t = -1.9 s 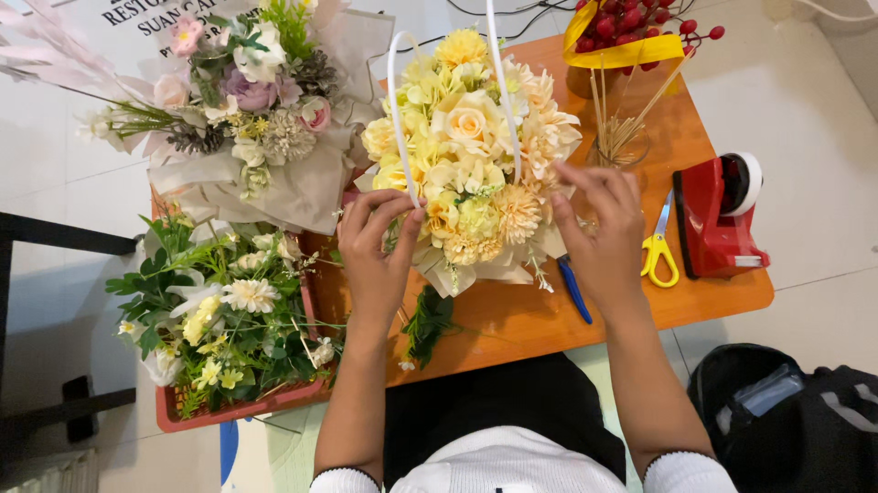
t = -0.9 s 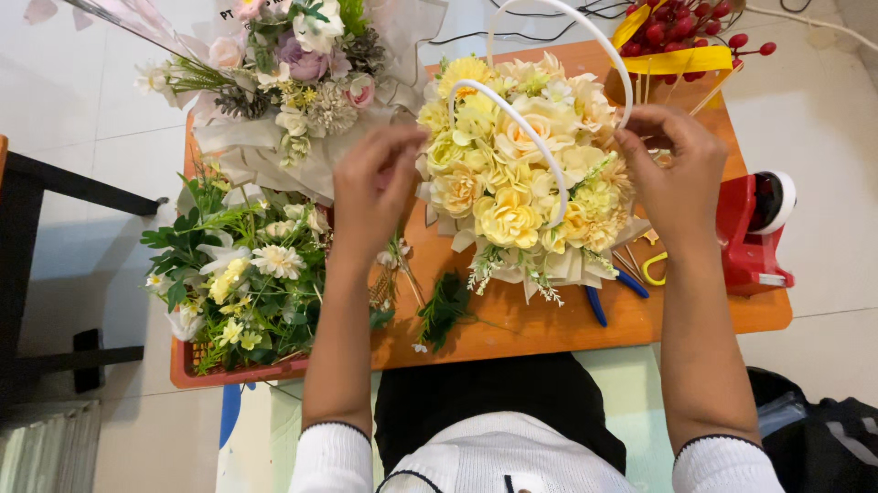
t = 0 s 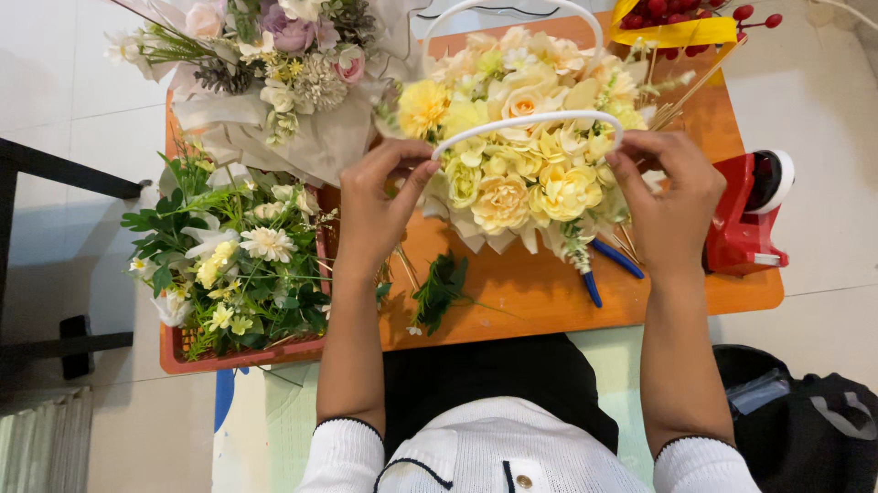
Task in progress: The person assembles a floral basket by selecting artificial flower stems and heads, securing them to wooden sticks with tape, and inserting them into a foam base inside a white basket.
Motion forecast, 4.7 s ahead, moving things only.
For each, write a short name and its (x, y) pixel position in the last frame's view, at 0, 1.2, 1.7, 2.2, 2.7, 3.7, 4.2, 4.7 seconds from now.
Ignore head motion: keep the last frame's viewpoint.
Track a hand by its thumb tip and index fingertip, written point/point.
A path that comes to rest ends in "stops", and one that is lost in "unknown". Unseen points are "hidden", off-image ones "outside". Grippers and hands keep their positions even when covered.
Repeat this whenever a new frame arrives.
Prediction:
left hand: (440, 160)/(436, 154) (487, 219)/(488, 209) (492, 221)/(493, 221) (418, 193)/(421, 195) (396, 170)/(404, 176) (440, 206)/(446, 191) (420, 97)/(422, 78) (451, 209)/(453, 190)
right hand: (608, 148)/(619, 139) (646, 176)/(644, 174) (588, 209)/(593, 193) (611, 198)/(615, 204) (570, 236)/(592, 223) (575, 237)/(591, 211) (605, 145)/(614, 145) (601, 72)/(599, 69)

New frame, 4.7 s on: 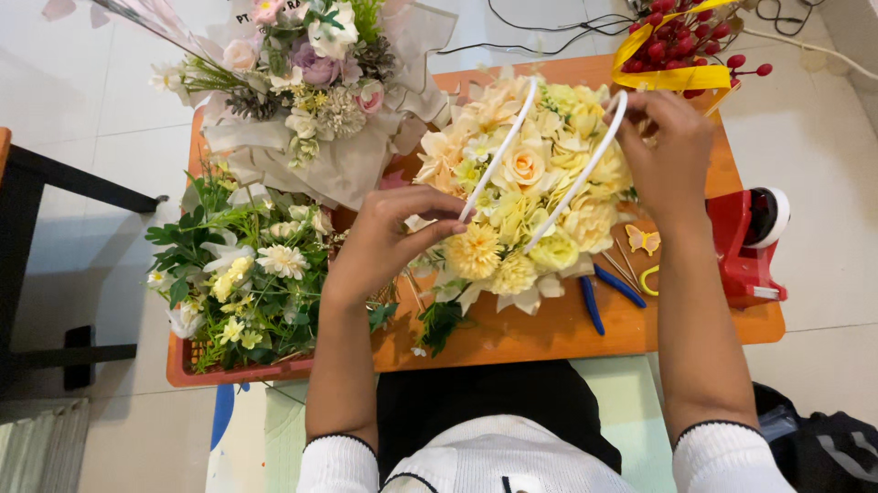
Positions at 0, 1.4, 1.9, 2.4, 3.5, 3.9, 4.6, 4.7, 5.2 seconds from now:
white-handled basket of yellow and peach flowers: (528, 185) (528, 173) (533, 169) (527, 166) stops
left hand: (467, 232)/(469, 214) (475, 124)/(482, 105) (449, 131)/(452, 120) (456, 130)/(457, 126) (449, 126)/(454, 121) (451, 126)/(455, 120) (454, 126)/(459, 118) stops
right hand: (607, 111)/(605, 109) (629, 182)/(634, 171) (604, 250)/(608, 233) (574, 247)/(590, 228) (568, 235)/(584, 214) (574, 228)/(592, 204) (589, 249)/(592, 189) (575, 240)/(586, 235) (582, 245)/(586, 241)

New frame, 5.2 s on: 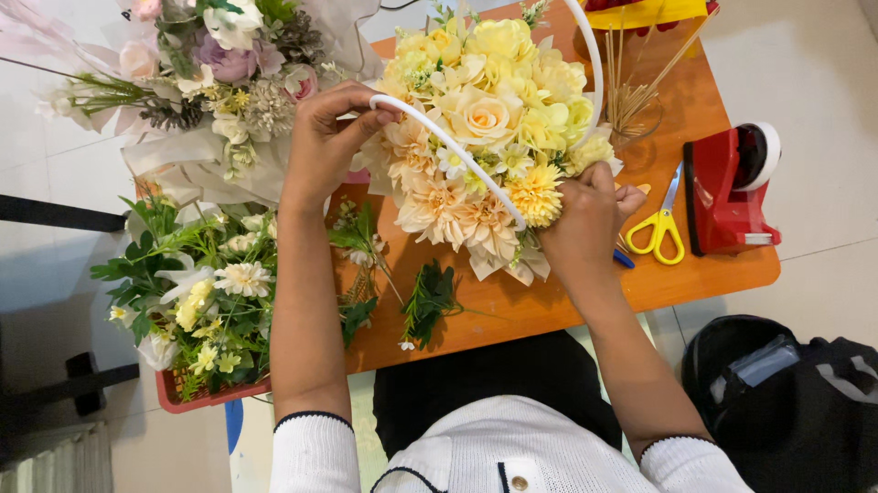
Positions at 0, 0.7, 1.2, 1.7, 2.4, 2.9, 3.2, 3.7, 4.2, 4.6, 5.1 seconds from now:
white-handled basket of yellow and peach flowers: (487, 140) (488, 138) (489, 141) (491, 144) (493, 146) (485, 153) (483, 154) (480, 155) (483, 144) (470, 146) (477, 152)
left hand: (394, 114)/(399, 102) (394, 109)/(398, 102) (398, 110)/(404, 100) (406, 115)/(410, 96) (402, 115)/(406, 92) (410, 130)/(412, 123) (407, 126)/(409, 119) (393, 128)/(390, 120) (393, 157)/(405, 145) (352, 62)/(389, 17) (388, 126)/(401, 58)
right hand: (556, 223)/(560, 220) (548, 208)/(551, 217) (572, 232)/(555, 223) (531, 232)/(549, 218) (587, 190)/(592, 175) (569, 170)/(565, 176) (556, 195)/(562, 172) (562, 145)/(574, 113) (569, 62)/(573, 39) (592, 161)/(586, 112) (580, 81)/(573, 19)

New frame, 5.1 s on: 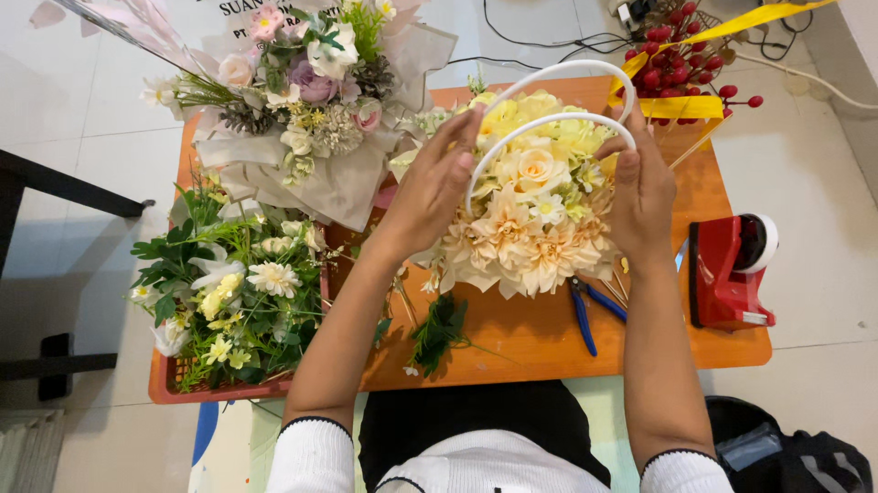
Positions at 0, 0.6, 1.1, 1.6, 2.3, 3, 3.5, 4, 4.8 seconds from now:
left hand: (467, 155)/(481, 105) (465, 154)/(485, 106) (416, 137)/(454, 101) (426, 141)/(460, 108) (466, 139)/(484, 86) (449, 148)/(455, 92) (31, 375)/(56, 314) (67, 359)/(81, 334) (68, 305)/(71, 288)
right hand: (630, 147)/(625, 99) (637, 143)/(641, 88) (653, 130)/(626, 87) (626, 144)/(602, 114) (650, 131)/(644, 128) (647, 134)/(635, 125) (639, 291)/(621, 280) (325, 299)/(306, 299) (208, 284)/(201, 278)

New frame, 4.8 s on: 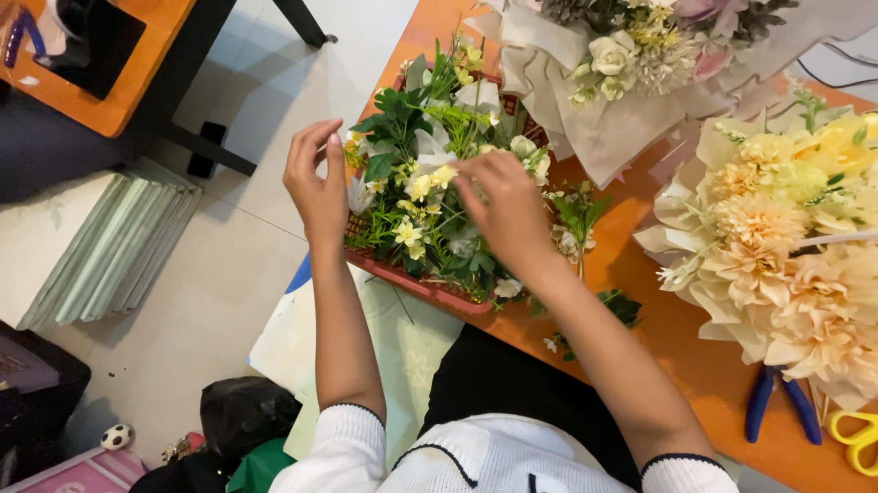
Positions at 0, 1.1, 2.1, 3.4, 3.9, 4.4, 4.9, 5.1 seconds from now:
green sprig with small white daisy: hidden (554, 145) (702, 254) (806, 293) (823, 287) (806, 298) (795, 244) (794, 246)
thin wooden stick: hidden hidden hidden outside outside outside outside (835, 404)
left hand: (330, 134)/(339, 119) (467, 199)/(481, 189) (699, 313)/(688, 302) (782, 348)/(775, 334) (794, 347)/(790, 328) (803, 346)/(801, 338) (809, 328)/(794, 315) (809, 328)/(797, 315)
right hand: (458, 179)/(451, 169) (549, 175)/(537, 182) outside outside outside outside outside (828, 390)/(842, 374)

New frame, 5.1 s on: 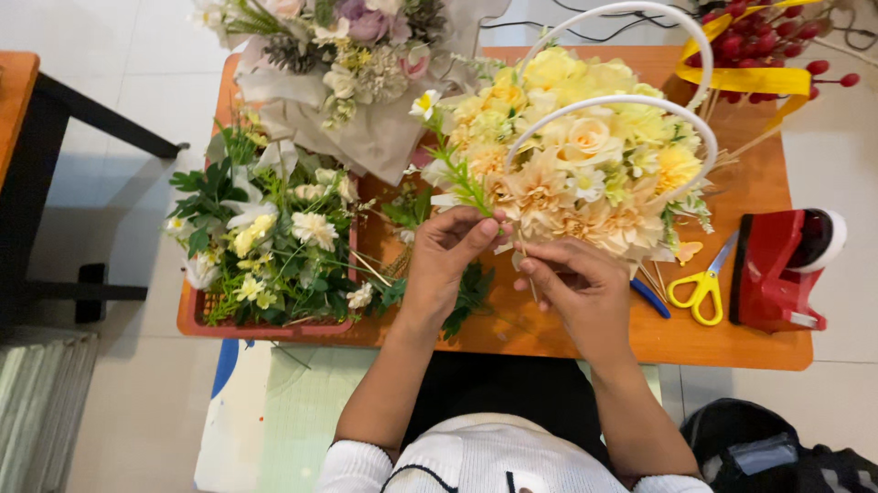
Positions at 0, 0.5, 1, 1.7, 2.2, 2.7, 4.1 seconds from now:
green sprig with small white daisy: (457, 168) (456, 169) (465, 172) (458, 179) (467, 173) (482, 181) (472, 195)
thin wooden stick: (530, 271) (508, 257) (506, 254) (509, 283) (507, 268) (512, 273) (513, 272)
left hand: (496, 223)/(492, 218) (495, 223)/(491, 216) (498, 225)/(499, 231) (488, 233)/(494, 239) (495, 236)/(503, 245) (504, 244)/(509, 252) (509, 251)/(506, 257)
right hand: (521, 263)/(523, 247) (509, 262)/(509, 249) (513, 255)/(505, 248) (505, 262)/(493, 258) (510, 275)/(495, 275) (518, 282)/(505, 293) (516, 280)/(500, 285)

